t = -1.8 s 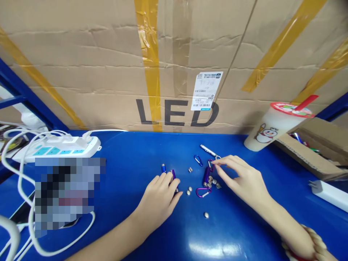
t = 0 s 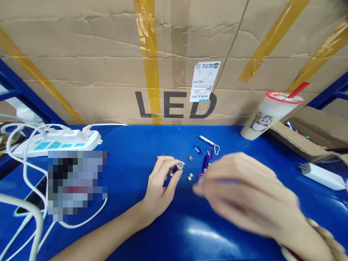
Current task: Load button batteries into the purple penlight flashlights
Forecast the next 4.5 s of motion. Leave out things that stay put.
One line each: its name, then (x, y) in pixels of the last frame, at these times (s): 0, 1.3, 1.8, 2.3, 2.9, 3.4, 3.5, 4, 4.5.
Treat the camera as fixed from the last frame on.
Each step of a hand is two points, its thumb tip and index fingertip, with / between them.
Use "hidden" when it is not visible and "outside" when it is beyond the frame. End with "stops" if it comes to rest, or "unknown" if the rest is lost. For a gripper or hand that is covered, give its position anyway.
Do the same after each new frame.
purple penlight body: (176, 168) (182, 189) (184, 193) (186, 198) (182, 184) stops
silver button battery: hidden hidden hidden (205, 163) (202, 163) (203, 160) (201, 158) (194, 174) hidden
left hand: (178, 169)/(183, 165) (186, 181)/(189, 180) unknown
right hand: (204, 191)/(197, 191) (211, 166)/(211, 165) (215, 168)/(210, 164) (210, 162)/(205, 162) (206, 165)/(206, 166) (204, 157)/(202, 159) (203, 158)/(200, 160) (195, 174)/(194, 177) (195, 168)/(194, 170)

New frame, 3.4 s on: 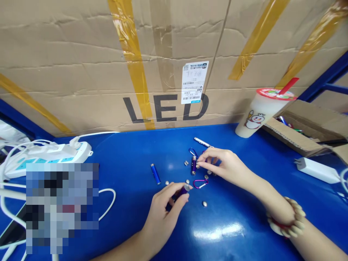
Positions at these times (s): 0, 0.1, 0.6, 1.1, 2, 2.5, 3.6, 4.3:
purple penlight body: (180, 193) (181, 192) (180, 191) (178, 192) (171, 185) (173, 185) (179, 192) (180, 196)
silver button battery: (197, 165) (195, 165) (188, 185) hidden hidden hidden hidden hidden
silver button battery: hidden hidden hidden hidden (198, 167) (198, 167) (198, 166) (188, 186)
left hand: (186, 192)/(191, 193) (187, 193)/(191, 190) (187, 194)/(193, 186) (185, 192)/(191, 189) (179, 182)/(182, 182) (181, 183)/(182, 183) (185, 191)/(189, 194) (188, 197)/(188, 196)
right hand: (198, 163)/(197, 164) (197, 166)/(194, 167) (189, 185)/(189, 187) (189, 178)/(189, 179) (207, 156)/(204, 154) (202, 165)/(199, 167) (201, 169)/(199, 166) (193, 187)/(189, 184)

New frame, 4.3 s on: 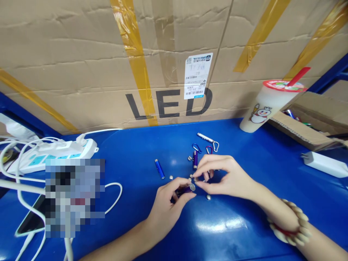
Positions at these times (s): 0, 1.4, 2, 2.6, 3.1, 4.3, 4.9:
purple penlight body: (185, 189) (177, 179) (177, 179) (180, 180) stops
left hand: (193, 191)/(193, 190) (184, 179)/(187, 180) (179, 177)/(186, 177) (183, 180)/(186, 180) (186, 183)/(187, 183) stops
right hand: (198, 181)/(193, 178) (209, 165)/(203, 163) (197, 179)/(190, 178) (192, 182)/(187, 183) (187, 184)/(189, 187) (191, 188)/(192, 185) (189, 193)/(193, 188)

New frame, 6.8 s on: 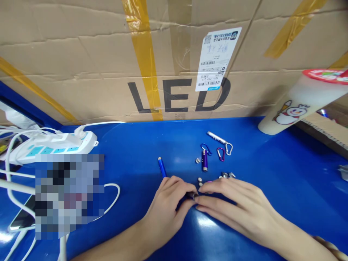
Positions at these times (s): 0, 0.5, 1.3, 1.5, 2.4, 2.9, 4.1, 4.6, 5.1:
purple penlight body: (189, 196) (176, 180) (183, 182) (184, 181) (187, 191) (186, 189) (211, 234) (195, 207) (191, 199)
silver button battery: (198, 185) (198, 185) (199, 182) (198, 185) hidden hidden (196, 191) (204, 198) hidden
left hand: (190, 195)/(196, 196) (188, 186)/(191, 185) (191, 184)/(190, 182) (192, 185)/(190, 179) (196, 199)/(191, 189) (192, 196)/(190, 189) (222, 242)/(207, 226) (198, 208)/(203, 208) (193, 201)/(200, 202)
right hand: (206, 203)/(199, 198) (206, 197)/(201, 185) (203, 194)/(198, 192) (203, 197)/(198, 194) (205, 204)/(196, 200) (196, 207)/(192, 201) (198, 190)/(195, 189) (208, 200)/(202, 196) (209, 192)/(198, 189)

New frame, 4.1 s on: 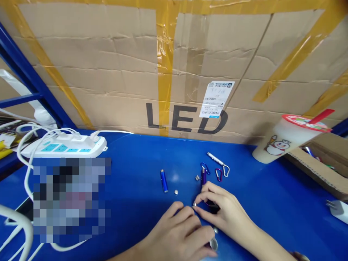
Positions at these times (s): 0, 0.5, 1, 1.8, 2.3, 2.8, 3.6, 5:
purple penlight body: (208, 244) (195, 216) (192, 209) (183, 214) (186, 219) (186, 214) (193, 214) (196, 217)
silver penlight end cap: (197, 178) (197, 178) (197, 178) hidden hidden (200, 193) (202, 208) (203, 219)
silver button battery: (195, 205) (203, 207) hidden hidden hidden hidden hidden hidden
left hand: (218, 250)/(205, 237) (197, 217)/(202, 219) (193, 211)/(199, 213) (190, 210)/(192, 218) (192, 216)/(196, 224) (195, 208)/(197, 215) (198, 216)/(199, 218) (199, 215)/(204, 221)
right hand: (197, 204)/(195, 203) (206, 209)/(202, 205) (208, 202)/(199, 198) (199, 196)/(193, 181) (201, 194)/(192, 184) (205, 195)/(200, 191) (204, 210)/(200, 206) (201, 231)/(212, 224)

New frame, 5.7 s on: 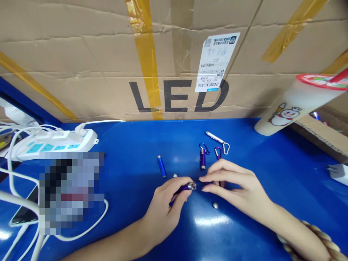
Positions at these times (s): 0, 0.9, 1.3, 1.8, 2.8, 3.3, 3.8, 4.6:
purple penlight body: (184, 188) (195, 203) (191, 200) (189, 197) (190, 197) (191, 201) (192, 203) (190, 200)
silver penlight end cap: (193, 186) (202, 204) (200, 200) (198, 196) (199, 197) (201, 201) (200, 202) (202, 199)
left hand: (188, 188)/(195, 187) (196, 202)/(201, 205) (193, 199)/(198, 204) (193, 199)/(197, 194) (191, 197)/(200, 195) (194, 201)/(200, 204) (193, 202)/(194, 207) (196, 202)/(201, 200)
right hand: (206, 188)/(199, 181) (204, 198)/(204, 206) (200, 194)/(201, 199) (198, 195)/(200, 197) (196, 200)/(201, 201) (209, 198)/(206, 206) (200, 201)/(201, 204) (204, 199)/(204, 197)

